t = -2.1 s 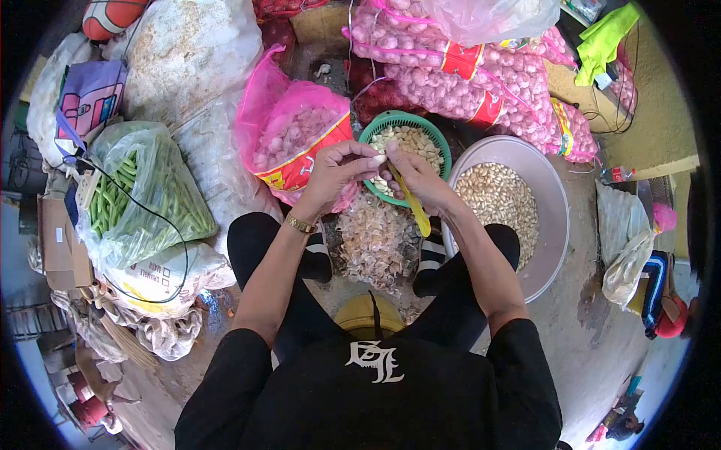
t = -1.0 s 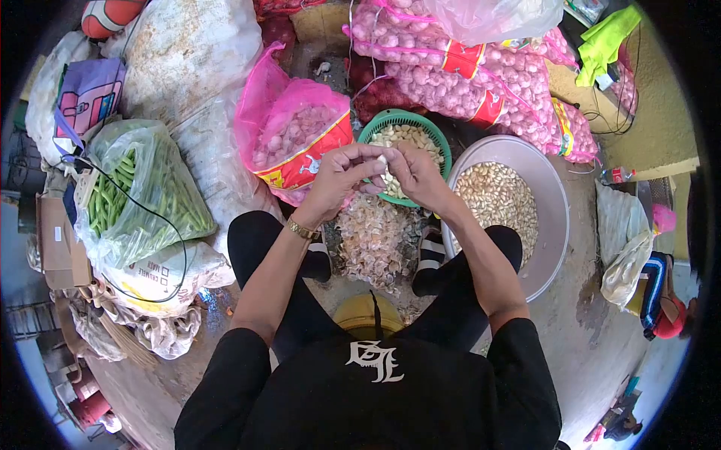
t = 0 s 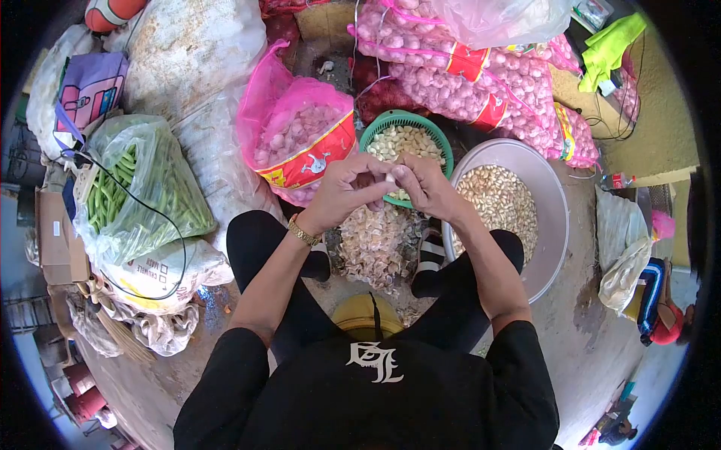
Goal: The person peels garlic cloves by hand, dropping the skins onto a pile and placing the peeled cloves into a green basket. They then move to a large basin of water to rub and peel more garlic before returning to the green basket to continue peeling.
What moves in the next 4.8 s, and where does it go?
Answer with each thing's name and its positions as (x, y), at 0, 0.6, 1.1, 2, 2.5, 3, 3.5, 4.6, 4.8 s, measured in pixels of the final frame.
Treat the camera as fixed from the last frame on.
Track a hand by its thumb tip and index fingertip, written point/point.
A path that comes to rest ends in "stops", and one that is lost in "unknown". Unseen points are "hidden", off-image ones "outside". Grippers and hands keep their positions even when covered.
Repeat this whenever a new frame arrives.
yellow-handled knife: hidden hidden (448, 201) (426, 208) (427, 172) (423, 178) (440, 194) (461, 238) (463, 243)
single garlic clove: (390, 178) (368, 175) (359, 147) (383, 153) (385, 147) (387, 148) (388, 139) (396, 154) (398, 177)
left hand: (388, 185)/(395, 171) (381, 181)/(378, 171) (357, 140)/(368, 126) (377, 158)/(383, 150) (381, 149)/(386, 145) (382, 148)/(383, 143) (381, 143)/(384, 134) (401, 156)/(403, 151) (405, 178)/(405, 172)
right hand: (393, 171)/(399, 177) (403, 178)/(407, 183) (386, 221)/(390, 208) (393, 149)/(389, 154) (396, 147)/(393, 145) (399, 143)/(399, 144) (412, 147)/(417, 152) (397, 244)/(393, 225) (431, 237)/(431, 232)

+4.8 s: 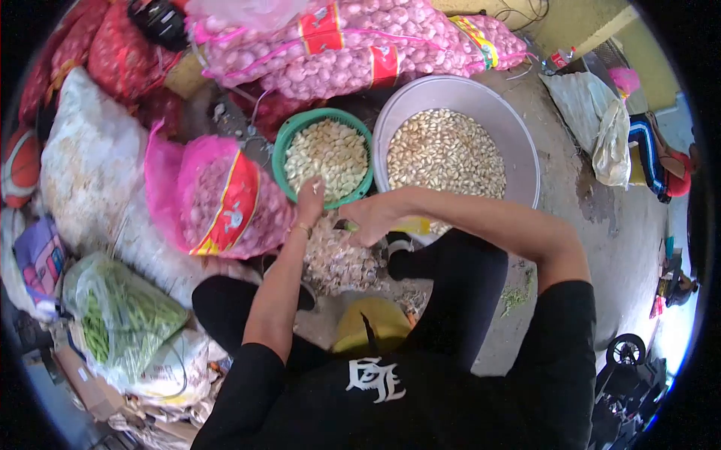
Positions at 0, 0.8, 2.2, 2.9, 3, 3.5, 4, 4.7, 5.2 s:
yellow-handled knife: (397, 226) (438, 180) (467, 184) (490, 197) (490, 197) (486, 195) (462, 187) (464, 208) (488, 209)
handful of garlic cloves: hidden hidden hidden (440, 182) (442, 183) (444, 182) (445, 182) (473, 193) (495, 198)
left hand: (322, 182)/(320, 176) (355, 145)/(346, 133) (447, 173)/(449, 174) (446, 169)/(447, 175) (448, 172)/(448, 175) (449, 172)/(451, 177) (448, 171)/(451, 174) (469, 182)/(463, 175) (459, 164)/(466, 154)
right hand: (354, 241)/(358, 231) (426, 164)/(427, 166) (459, 173)/(466, 168) (488, 193)/(493, 190) (485, 194)/(491, 192) (481, 193)/(486, 192) (455, 179)/(459, 180) (481, 182)/(472, 188) (504, 189)/(494, 194)

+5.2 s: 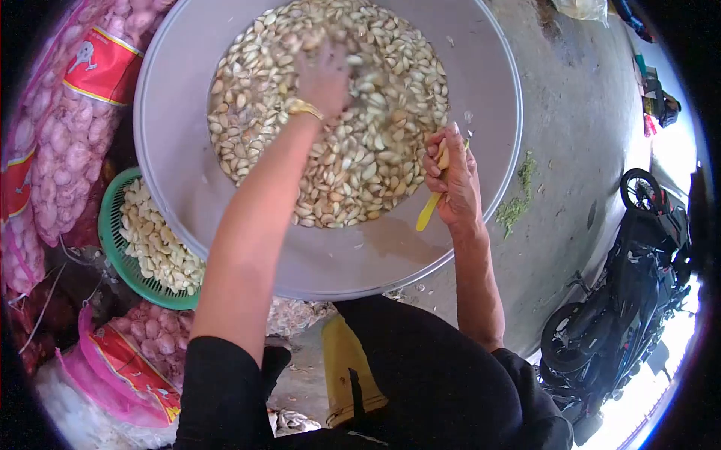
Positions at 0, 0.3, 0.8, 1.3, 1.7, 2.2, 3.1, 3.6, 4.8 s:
yellow-handled knife: (437, 189) (416, 200) (406, 203) (384, 209) (366, 188) (347, 118) (350, 134) (299, 50) (346, 138)
handful of garlic cloves: (443, 155) (420, 164) (410, 167) (365, 165) (303, 185) (300, 176) (290, 159) (289, 166) (287, 168)
left hand: (343, 87)/(346, 62) (337, 158)/(312, 113) (327, 145)/(306, 106) (338, 150)/(351, 150) (291, 156)/(307, 157) (284, 151)/(298, 151) (266, 138)/(289, 129) (270, 141)/(285, 136) (272, 142)/(278, 139)
right hand: (459, 128)/(438, 142) (435, 133)/(414, 151) (422, 135)/(404, 152) (365, 145)/(357, 157) (327, 162)/(334, 146) (341, 126)/(348, 109) (306, 122)/(311, 116) (298, 59)/(302, 41) (306, 112)/(315, 110)

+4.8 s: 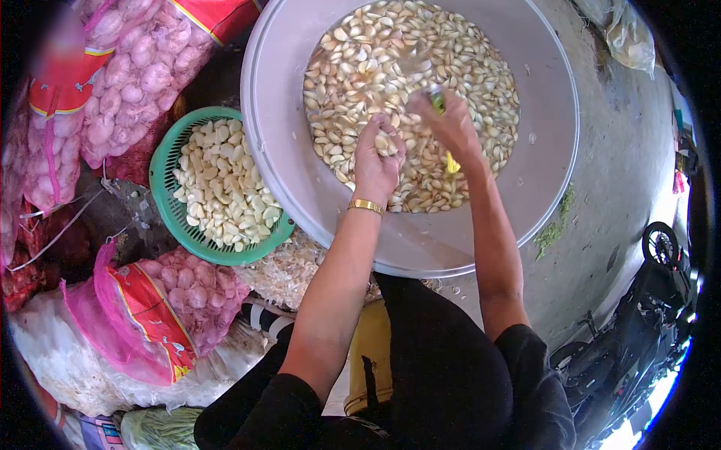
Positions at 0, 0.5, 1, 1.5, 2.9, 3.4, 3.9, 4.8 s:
yellow-handled knife: (444, 129) (403, 123) (415, 154) (425, 156) (445, 152) (413, 122) (421, 149) (422, 124)
handful of garlic cloves: (385, 143) (334, 142) (343, 136) (354, 133) (347, 128) (361, 123) (353, 124) (375, 133)
left hand: (378, 116)/(381, 115) (320, 112)/(333, 112) (328, 104)/(342, 105) (342, 105)/(354, 106) (338, 104)/(342, 99) (349, 99)/(360, 95) (343, 102)/(351, 96) (373, 106)/(377, 108)
right hand: (416, 98)/(419, 99) (393, 123)/(398, 107) (407, 155)/(410, 140) (409, 161)/(415, 153) (417, 150)/(416, 140) (385, 128)/(388, 107) (405, 146)/(395, 130) (392, 130)/(398, 122)

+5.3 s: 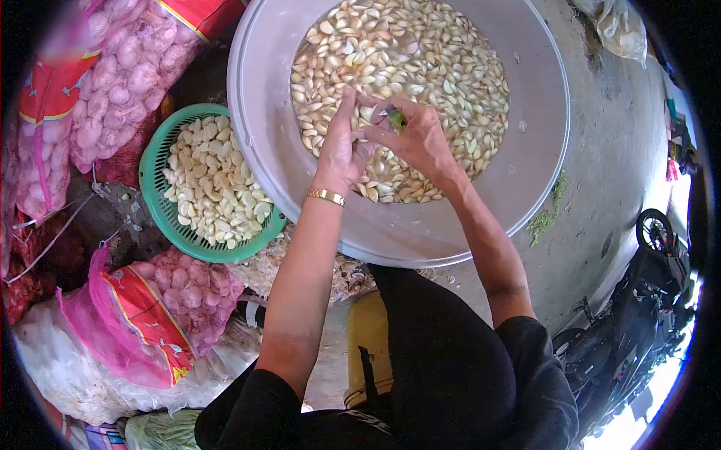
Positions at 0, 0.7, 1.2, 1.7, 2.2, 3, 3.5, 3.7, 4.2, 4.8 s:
yellow-handled knife: (397, 118) (432, 164) (423, 167) (454, 182) outside outside outside outside outside outside
handful of garlic cloves: (363, 121) (361, 121) (361, 124) (364, 178) outside outside outside outside outside outside
left hand: (351, 87)/(373, 102) (353, 91)/(361, 99) (351, 91)/(364, 101) (381, 155)/(377, 136) outside/(231, 446) outside outside outside outside outside
right hand: (370, 128)/(381, 122) (412, 167)/(414, 151) (408, 170)/(409, 153) (419, 146)/(415, 144) outside outside outside outside outside outside

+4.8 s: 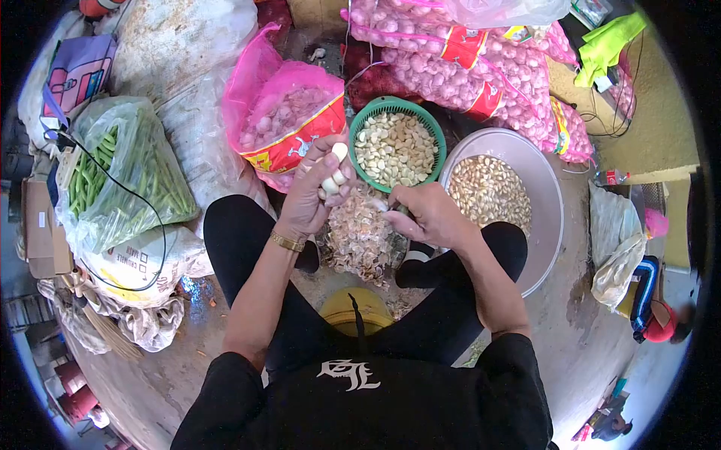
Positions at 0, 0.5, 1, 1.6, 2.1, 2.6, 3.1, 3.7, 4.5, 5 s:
yellow-handled knife: (397, 207) (418, 212) (417, 187) (421, 173) (415, 175) (433, 195) (421, 198) (419, 197) (389, 162) hidden
handful of garlic cloves: (332, 180) (327, 183) (359, 190) (370, 186) (361, 187) (375, 168) (381, 161) (357, 181) (355, 190) (353, 192)
left hand: (331, 154)/(343, 137) (322, 154)/(346, 136) (356, 161)/(376, 149) (376, 167)/(383, 159) (361, 157)/(377, 161) (370, 140)/(391, 140) (381, 133)/(391, 128) (362, 153)/(376, 149) (369, 167)/(376, 172) (366, 166)/(373, 174)
right hand: (385, 215)/(397, 204) (380, 223)/(388, 211) (383, 170)/(380, 165) (397, 163)/(397, 163) (388, 165)/(384, 167) (409, 193)/(409, 192) (407, 205)/(405, 190) (383, 167)/(382, 161) (386, 169)/(389, 169) (378, 175)/(389, 177)

